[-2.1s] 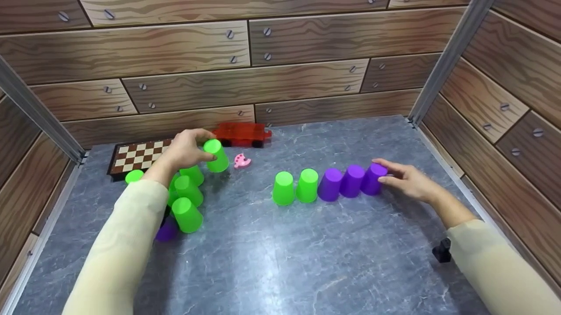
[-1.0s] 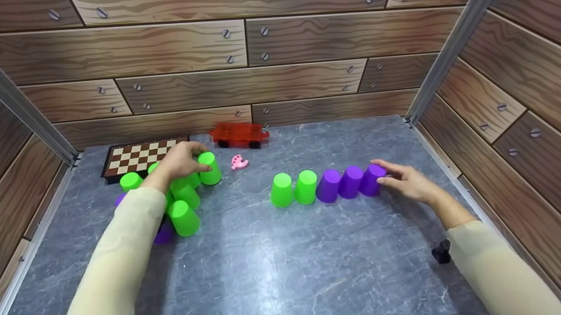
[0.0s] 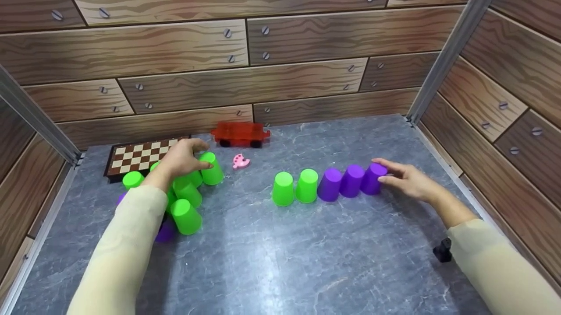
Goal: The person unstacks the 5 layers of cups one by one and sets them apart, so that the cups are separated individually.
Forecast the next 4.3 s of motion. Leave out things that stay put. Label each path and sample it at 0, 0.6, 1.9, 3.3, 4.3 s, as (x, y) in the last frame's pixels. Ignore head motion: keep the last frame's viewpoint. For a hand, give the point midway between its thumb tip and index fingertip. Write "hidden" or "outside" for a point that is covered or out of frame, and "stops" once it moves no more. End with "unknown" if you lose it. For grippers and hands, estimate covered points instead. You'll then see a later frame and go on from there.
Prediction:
green plastic cup: (283, 189) (283, 189) (272, 184) (210, 187) (212, 189)
left hand: (222, 160) (278, 156) (288, 179) (224, 182) (226, 185)

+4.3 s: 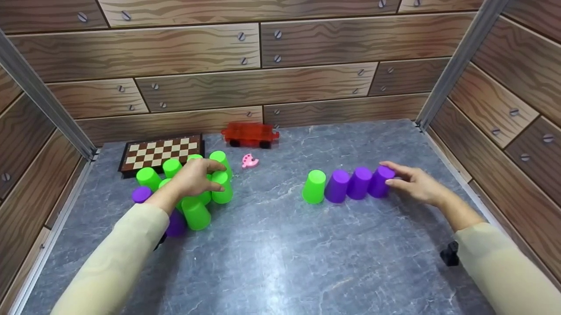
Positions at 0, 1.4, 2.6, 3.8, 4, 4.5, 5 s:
green plastic cup: (314, 186) (314, 186) (309, 191) (226, 198) (222, 201) (221, 205) (220, 206)
left hand: (235, 183) (260, 173) (323, 186) (244, 194) (240, 197) (236, 203) (236, 203)

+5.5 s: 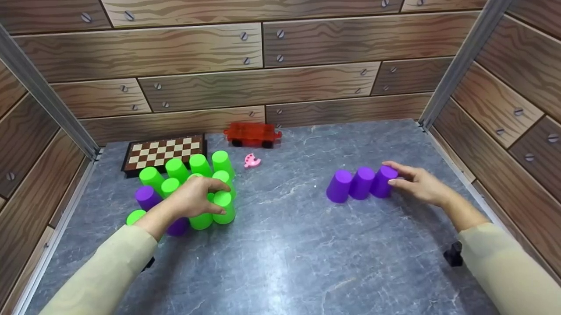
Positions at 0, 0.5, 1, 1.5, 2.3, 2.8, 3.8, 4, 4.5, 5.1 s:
purple plastic cup: (339, 186) (339, 186) (339, 186) (339, 186) (339, 186) (339, 187) (252, 172) (250, 172) stops
left hand: (238, 205) (237, 206) (237, 206) (237, 201) (340, 175) (349, 182) (265, 170) (262, 171) stops

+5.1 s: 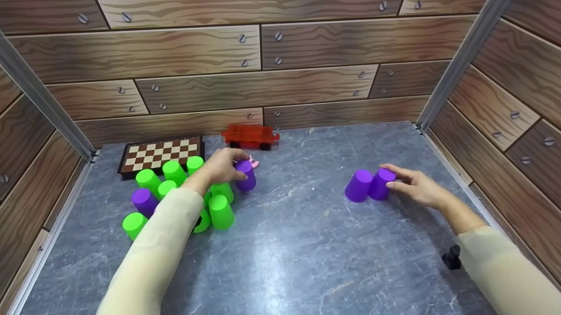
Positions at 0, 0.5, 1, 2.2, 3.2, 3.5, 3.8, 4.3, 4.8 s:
purple plastic cup: (359, 186) (359, 186) (359, 186) (347, 188) (264, 205) (257, 212) stops
purple plastic cup: (381, 184) (381, 184) (381, 184) (381, 184) (381, 184) (381, 184) (380, 184) (329, 177) (278, 184)
left hand: (258, 173) (263, 160) (322, 165) (360, 183) (278, 200) (269, 206) stops
right hand: (389, 178) (389, 178) (389, 178) (390, 179) (389, 177) (389, 177) (389, 177) (339, 171) (288, 177)

